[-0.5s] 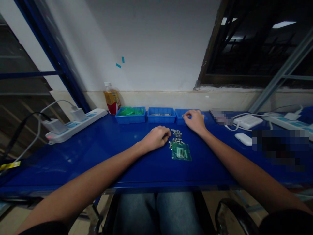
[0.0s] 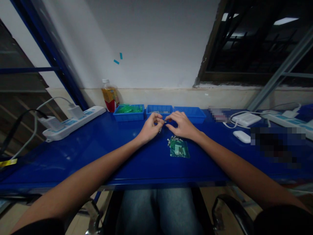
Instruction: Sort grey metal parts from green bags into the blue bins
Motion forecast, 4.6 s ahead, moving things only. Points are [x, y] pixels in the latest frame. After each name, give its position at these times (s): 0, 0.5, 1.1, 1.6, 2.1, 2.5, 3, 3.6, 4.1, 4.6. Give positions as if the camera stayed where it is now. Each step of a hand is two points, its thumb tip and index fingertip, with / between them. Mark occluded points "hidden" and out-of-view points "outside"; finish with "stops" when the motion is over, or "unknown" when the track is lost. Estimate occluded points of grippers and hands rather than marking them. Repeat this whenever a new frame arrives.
small grey metal part: [164, 121] [166, 120] [177, 113] hidden hidden hidden hidden hidden hidden hidden
small grey metal part: hidden hidden hidden [164, 125] [165, 123] [165, 122] [179, 114] hidden hidden hidden
left hand: [165, 122]/[162, 120] [166, 124]/[166, 123] [167, 138]/[170, 136] [163, 126]/[164, 129] [165, 127]/[165, 122] [164, 120]/[164, 127] [170, 140]/[173, 139] [165, 123]/[162, 122] [167, 126]/[165, 124] [165, 127]/[167, 130]
right hand: [168, 125]/[167, 122] [167, 123]/[168, 125] [177, 114]/[178, 116] [170, 122]/[170, 119] [166, 122]/[167, 126] [166, 124]/[165, 122] [180, 113]/[182, 116] [167, 127]/[166, 124] [168, 122]/[167, 124] [170, 120]/[170, 122]

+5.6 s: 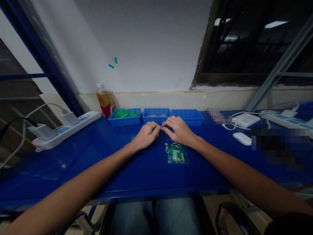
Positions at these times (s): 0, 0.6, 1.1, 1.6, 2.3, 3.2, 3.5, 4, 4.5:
small grey metal part: [161, 127] [161, 125] [173, 117] [179, 116] hidden hidden hidden hidden hidden
small grey metal part: hidden hidden hidden hidden [158, 126] [161, 125] [161, 124] [176, 115] hidden
left hand: [161, 127]/[160, 133] [160, 126]/[160, 127] [164, 138]/[166, 138] [163, 144]/[165, 145] [155, 128]/[157, 129] [161, 128]/[161, 125] [160, 125]/[160, 127] [164, 145]/[168, 145] [165, 151]/[163, 146]
right hand: [163, 129]/[163, 129] [163, 126]/[162, 126] [174, 118]/[174, 120] [180, 115]/[181, 119] [161, 131]/[163, 128] [163, 124]/[164, 128] [163, 127]/[162, 124] [176, 115]/[177, 118] [177, 115]/[180, 119]

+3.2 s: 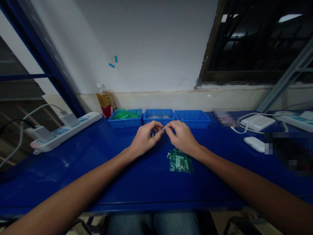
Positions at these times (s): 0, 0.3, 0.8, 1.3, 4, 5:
small grey metal part: [163, 128] [163, 127] [179, 117] hidden hidden hidden
small grey metal part: hidden hidden hidden hidden [171, 123] [176, 118]
left hand: [163, 132]/[163, 128] [161, 128]/[161, 131] [166, 151]/[170, 150] [167, 157]/[165, 152] [165, 141]/[164, 138] [171, 129]/[173, 129]
right hand: [165, 128]/[166, 132] [165, 130]/[163, 128] [180, 117]/[181, 120] [181, 117]/[183, 121] [172, 122]/[175, 131] [177, 119]/[178, 120]

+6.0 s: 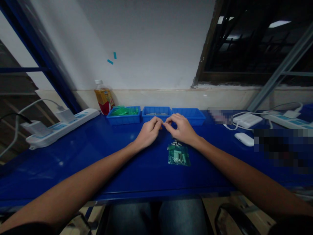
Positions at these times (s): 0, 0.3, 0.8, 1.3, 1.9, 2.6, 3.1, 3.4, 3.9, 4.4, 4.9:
green plastic bag: [179, 156] [179, 156] [179, 156] [179, 155] [187, 162] stops
small grey metal part: [163, 123] [165, 123] [164, 124] [178, 117] hidden hidden hidden hidden hidden hidden hidden
small grey metal part: hidden hidden hidden hidden hidden [165, 126] [170, 120] [178, 116] hidden hidden hidden
small grey metal part: hidden hidden hidden hidden hidden hidden hidden hidden [168, 133] [164, 123] [178, 115]
left hand: [162, 122]/[162, 127] [163, 126]/[164, 124] [163, 121]/[161, 133] [169, 147]/[170, 144] [167, 144]/[171, 143] [164, 126]/[163, 130] [165, 127]/[168, 130] [170, 140]/[170, 139] [166, 136]/[167, 136] [164, 121]/[165, 128] [171, 138]/[172, 134]
right hand: [165, 123]/[167, 126] [165, 122]/[167, 128] [166, 126]/[166, 126] [181, 116]/[183, 117] [178, 116]/[178, 117] [170, 124]/[167, 121] [172, 121]/[173, 122] [179, 116]/[182, 118] [174, 117]/[175, 118] [166, 126]/[165, 125] [178, 114]/[180, 117]

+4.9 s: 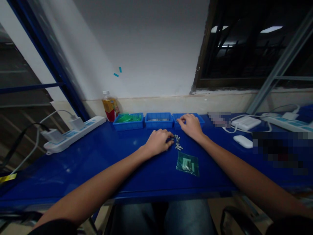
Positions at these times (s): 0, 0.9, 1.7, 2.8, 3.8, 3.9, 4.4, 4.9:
small grey metal part: hidden [164, 127] [176, 121] hidden hidden hidden hidden hidden
small grey metal part: hidden hidden hidden [164, 127] [171, 124] [169, 125] [182, 120] hidden
left hand: [172, 142]/[173, 138] [163, 125]/[164, 131] [177, 147]/[175, 137] [163, 127]/[164, 130] [169, 125]/[170, 128] [168, 123]/[169, 128] [175, 141]/[179, 142] [173, 142]/[176, 142]
right hand: [178, 120]/[180, 123] [165, 131]/[164, 129] [177, 122]/[177, 124] [164, 131]/[164, 133] [174, 125]/[172, 122] [172, 128]/[169, 125] [183, 119]/[184, 121] [179, 121]/[179, 123]

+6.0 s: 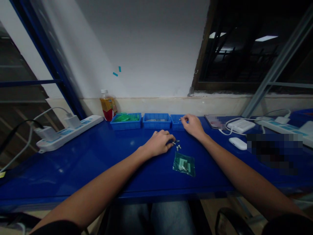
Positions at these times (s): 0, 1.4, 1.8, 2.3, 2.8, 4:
small grey metal part: hidden [164, 129] [167, 126] [180, 120] hidden hidden
small grey metal part: hidden hidden hidden hidden [166, 127] [173, 123]
left hand: [173, 145]/[175, 141] [162, 128]/[163, 133] [166, 127]/[165, 133] [170, 143]/[171, 142] [165, 128]/[165, 126] [168, 141]/[171, 142]
right hand: [182, 118]/[182, 121] [167, 132]/[165, 131] [169, 129]/[168, 128] [181, 120]/[182, 123] [170, 130]/[168, 128] [174, 125]/[173, 126]

